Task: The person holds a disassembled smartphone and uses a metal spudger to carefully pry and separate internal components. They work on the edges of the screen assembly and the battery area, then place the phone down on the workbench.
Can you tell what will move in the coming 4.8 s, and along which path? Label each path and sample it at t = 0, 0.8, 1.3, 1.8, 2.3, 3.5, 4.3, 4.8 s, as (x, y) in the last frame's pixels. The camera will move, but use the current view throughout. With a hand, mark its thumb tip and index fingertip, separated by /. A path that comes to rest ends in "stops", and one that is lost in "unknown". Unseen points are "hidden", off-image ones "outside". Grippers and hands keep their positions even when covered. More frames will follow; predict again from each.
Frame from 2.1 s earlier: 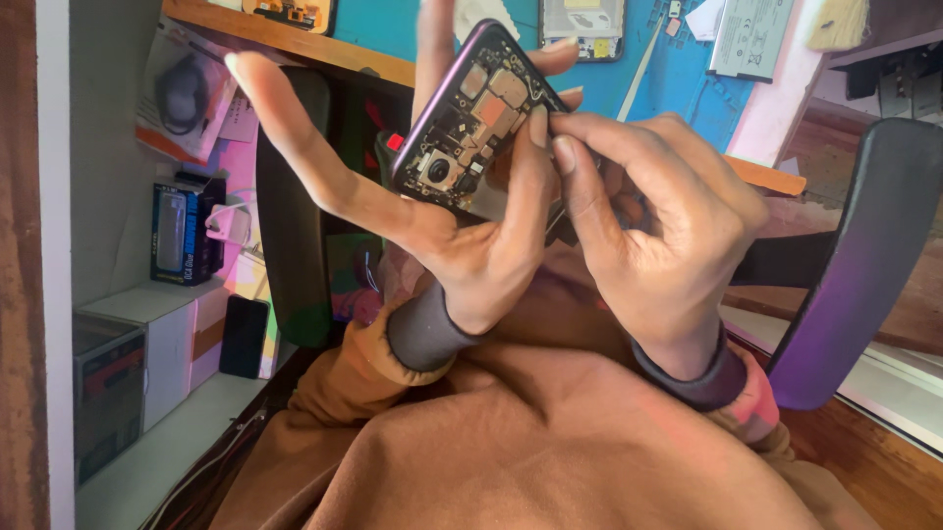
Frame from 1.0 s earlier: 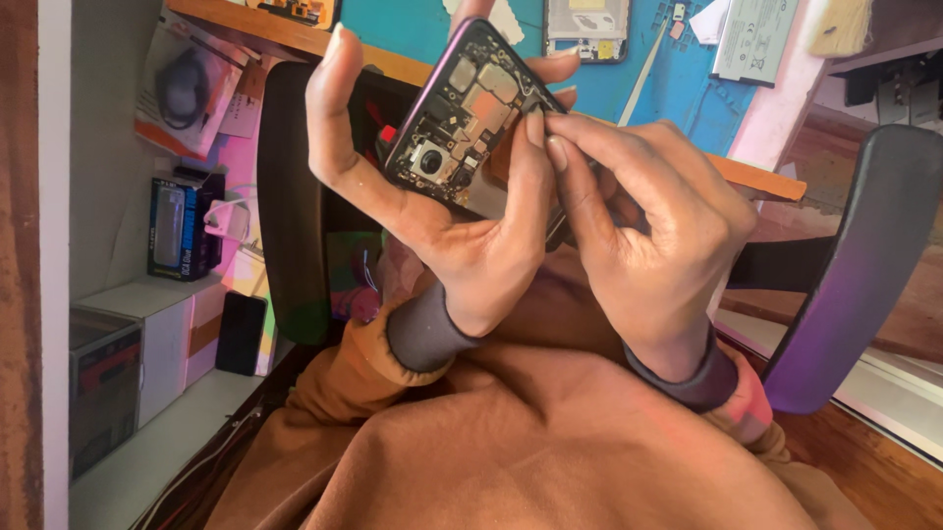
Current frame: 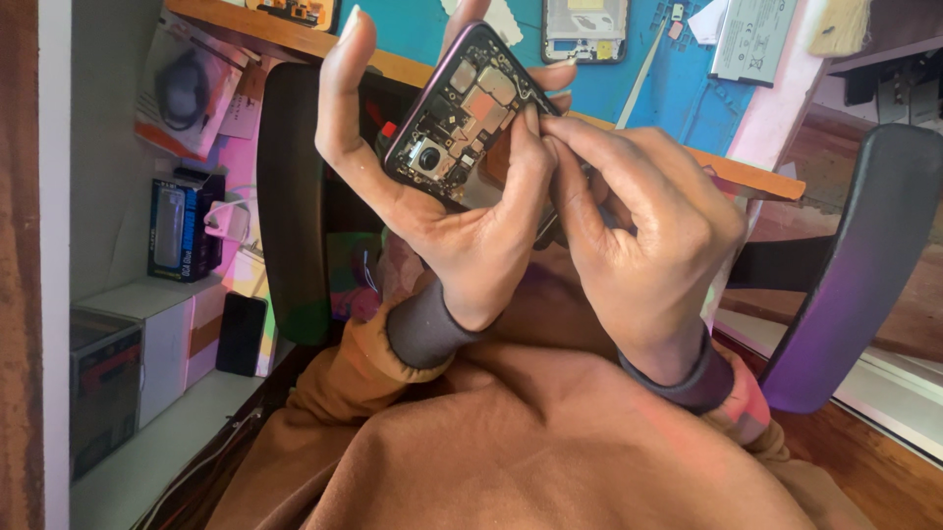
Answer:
disassembled smartphone with exposed circuit board: (489, 150) (492, 143) (482, 136) (471, 133) (482, 139) stops
left hand: (535, 113)/(358, 51) (532, 115)/(365, 12) (517, 102)/(367, 12) (502, 94)/(350, 11) (509, 109)/(377, 35) (513, 109)/(384, 41) stops
right hand: (556, 139)/(563, 116) (563, 148)/(567, 113) (550, 142)/(554, 109) (538, 133)/(552, 110) (539, 133)/(545, 107) (539, 155)/(543, 118) stops

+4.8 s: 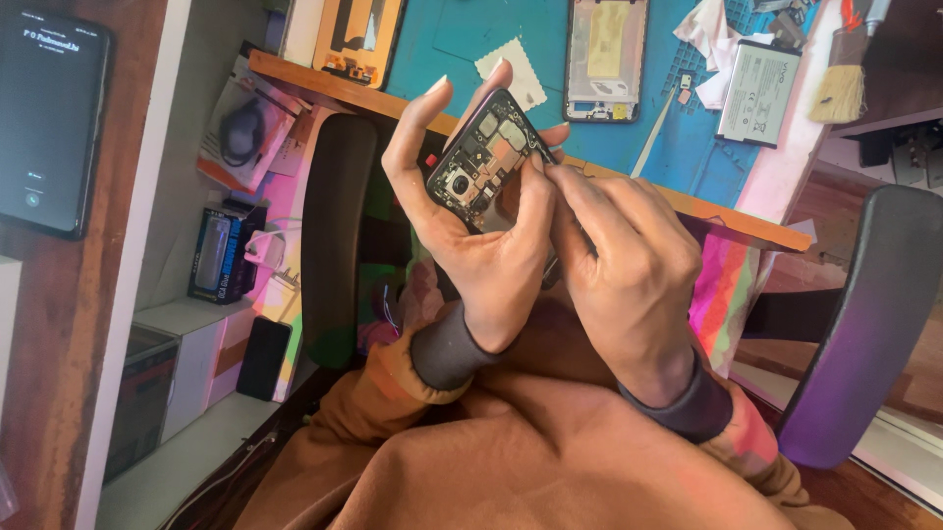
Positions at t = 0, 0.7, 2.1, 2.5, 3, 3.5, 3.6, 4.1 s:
disassembled smartphone with exposed circuit board: (511, 183) (509, 175) (487, 166) (494, 167) (497, 172) (488, 168) (487, 166) (507, 174)
left hand: (538, 157)/(440, 104) (531, 152)/(440, 99) (504, 132)/(402, 85) (514, 132)/(408, 84) (517, 138)/(413, 92) (509, 136)/(400, 83) (508, 132)/(398, 81) (524, 142)/(432, 79)
right hand: (559, 195)/(562, 167) (555, 197)/(564, 166) (569, 201)/(579, 196) (568, 198)/(584, 202) (567, 190)/(589, 201) (568, 187)/(591, 197) (572, 189)/(593, 187) (575, 188)/(560, 160)

